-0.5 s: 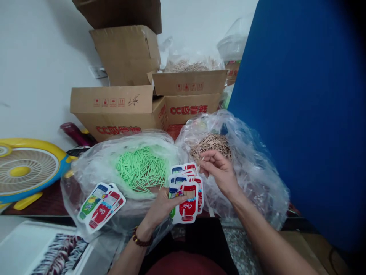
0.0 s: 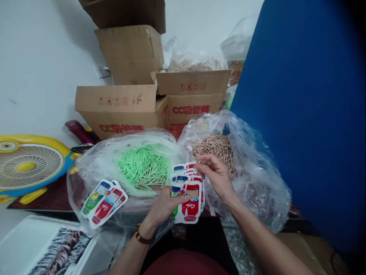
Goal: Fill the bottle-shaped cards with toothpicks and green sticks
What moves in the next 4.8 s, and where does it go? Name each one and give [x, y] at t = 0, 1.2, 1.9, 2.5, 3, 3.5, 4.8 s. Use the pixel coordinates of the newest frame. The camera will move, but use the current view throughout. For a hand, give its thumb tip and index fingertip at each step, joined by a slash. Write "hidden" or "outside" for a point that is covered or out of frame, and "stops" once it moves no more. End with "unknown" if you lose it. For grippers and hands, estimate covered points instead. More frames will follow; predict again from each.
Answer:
single toothpick: [197, 163] [195, 175] [191, 178] hidden hidden hidden hidden
left hand: [193, 197]/[195, 189] [194, 197]/[193, 191] [197, 196]/[197, 192] [194, 197]/[195, 193] [194, 197]/[194, 195] [192, 201]/[194, 198] [180, 194]/[169, 176]
right hand: [199, 165]/[199, 160] [198, 175]/[201, 173] [199, 177]/[192, 179] [199, 179]/[193, 181] [195, 181]/[189, 186] unknown

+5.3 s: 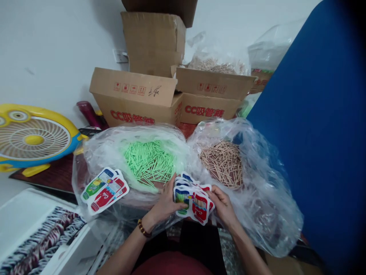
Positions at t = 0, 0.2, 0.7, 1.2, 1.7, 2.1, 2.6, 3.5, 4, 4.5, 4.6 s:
stack of bottle-shaped cards: [192, 199] [192, 203] [206, 194] [206, 202] [200, 203] [197, 197] [178, 202] [63, 255] outside hidden hidden
left hand: [185, 205]/[175, 174] [184, 206]/[177, 177] [196, 202]/[192, 185] [202, 209]/[193, 183] [197, 208]/[193, 195] [195, 204]/[193, 194] [166, 208]/[176, 207] unknown
right hand: [208, 191]/[205, 195] [212, 211]/[203, 193] [205, 201]/[206, 193] [205, 209]/[206, 199] [201, 210]/[202, 201] [198, 208]/[197, 196] [193, 208]/[187, 199] [128, 242]/[123, 239] [150, 230]/[143, 226] [146, 225]/[137, 222] [146, 224]/[137, 221]

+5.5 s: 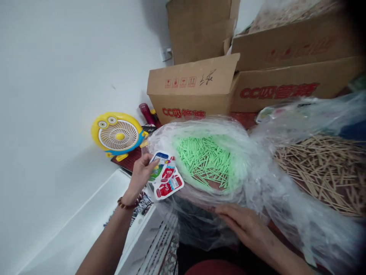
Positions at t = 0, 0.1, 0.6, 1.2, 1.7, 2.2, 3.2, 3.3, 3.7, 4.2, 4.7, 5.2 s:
bottle-shaped cola card: [161, 170] [180, 189] [213, 228] [220, 244] [226, 247] [229, 250] stops
bunch of green sticks: hidden hidden hidden hidden hidden hidden [222, 173] [222, 174] [218, 175] [220, 181] [216, 177] [220, 173]
left hand: [161, 162]/[158, 165] [175, 171]/[171, 174] [209, 204]/[205, 213] [211, 213]/[210, 224] [217, 217]/[216, 228] [220, 220]/[219, 230] [217, 220]/[216, 229] stops
right hand: [225, 215]/[215, 213] [225, 199]/[217, 194] [217, 202]/[222, 211] [237, 162]/[234, 164] [236, 165]/[233, 167] [227, 170]/[229, 172] [214, 165]/[216, 166] [214, 167]/[216, 169] [212, 171]/[215, 173] [215, 181]/[212, 182] [211, 170]/[212, 175] [215, 171]/[214, 177]

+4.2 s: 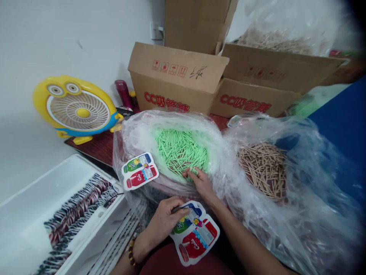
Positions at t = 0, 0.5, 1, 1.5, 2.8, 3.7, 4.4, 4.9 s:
bottle-shaped cola card: [194, 232] [194, 232] [194, 231] [197, 222] [200, 193] [210, 190] [215, 199] [231, 211]
bunch of green sticks: [193, 173] [191, 168] [194, 165] [208, 171] [192, 183] [200, 180] hidden hidden
left hand: [189, 209]/[187, 217] [189, 209]/[187, 216] [188, 208]/[186, 216] [187, 195]/[184, 204] [194, 189]/[194, 184] [205, 187]/[205, 184] [217, 189]/[212, 186] [231, 200]/[227, 204]
right hand: [189, 172]/[186, 173] [187, 162]/[188, 166] [191, 163]/[189, 168] [213, 163]/[209, 162] [208, 184]/[206, 191] [218, 180]/[217, 183] [222, 187]/[220, 189] [246, 190]/[242, 194]

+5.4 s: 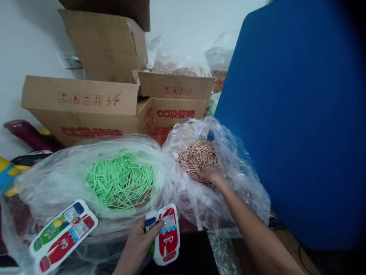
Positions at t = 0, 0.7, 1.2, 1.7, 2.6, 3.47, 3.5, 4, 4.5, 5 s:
bottle-shaped cola card: [163, 234] [162, 235] [164, 235] [163, 236] [179, 231] [174, 227] [173, 226] [172, 223] [166, 216] [160, 211]
bunch of toothpicks: hidden [206, 168] [205, 174] [205, 171] [194, 185] [187, 190] [185, 191] [174, 212] [169, 207] [164, 204]
left hand: [164, 222]/[163, 225] [161, 222]/[162, 224] [163, 223]/[163, 226] [164, 224]/[164, 228] [179, 217]/[180, 219] [173, 216]/[173, 214] [173, 216]/[173, 213] [170, 210]/[170, 210] [162, 205]/[164, 205] [153, 210]/[150, 203]
right hand: [197, 173]/[203, 172] [202, 166]/[201, 167] [199, 172]/[199, 173] [200, 168]/[201, 171] [198, 174]/[195, 172] [179, 194]/[177, 194] [178, 195]/[176, 196] [170, 193]/[167, 193] [165, 193]/[162, 194] [160, 222]/[158, 208]

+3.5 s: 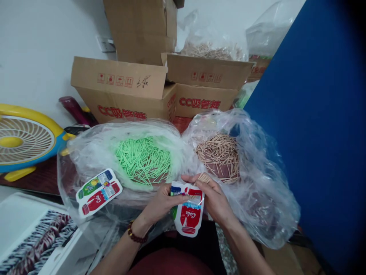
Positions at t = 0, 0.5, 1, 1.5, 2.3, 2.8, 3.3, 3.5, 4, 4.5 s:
bottle-shaped cola card: [187, 208] [186, 205] [181, 199] [176, 195] [172, 193] [179, 194] [184, 185] [180, 187] stops
bunch of toothpicks: [204, 179] [192, 195] [188, 189] [185, 185] [179, 186] [185, 187] [190, 177] hidden hidden hidden
left hand: [189, 198]/[189, 196] [187, 193]/[186, 193] [181, 186]/[182, 187] [174, 188]/[170, 181] [176, 191]/[174, 191] [181, 189]/[180, 188] [141, 185]/[139, 175] [101, 187]/[102, 182] [99, 181]/[95, 173] [99, 180]/[98, 173]
right hand: [197, 181]/[194, 181] [190, 177]/[186, 177] [186, 175]/[182, 176] [180, 199]/[178, 187] [174, 197]/[174, 187] [184, 191]/[182, 184] [194, 177]/[199, 174] [178, 174]/[178, 173] [157, 168]/[157, 168] [152, 161]/[152, 163]

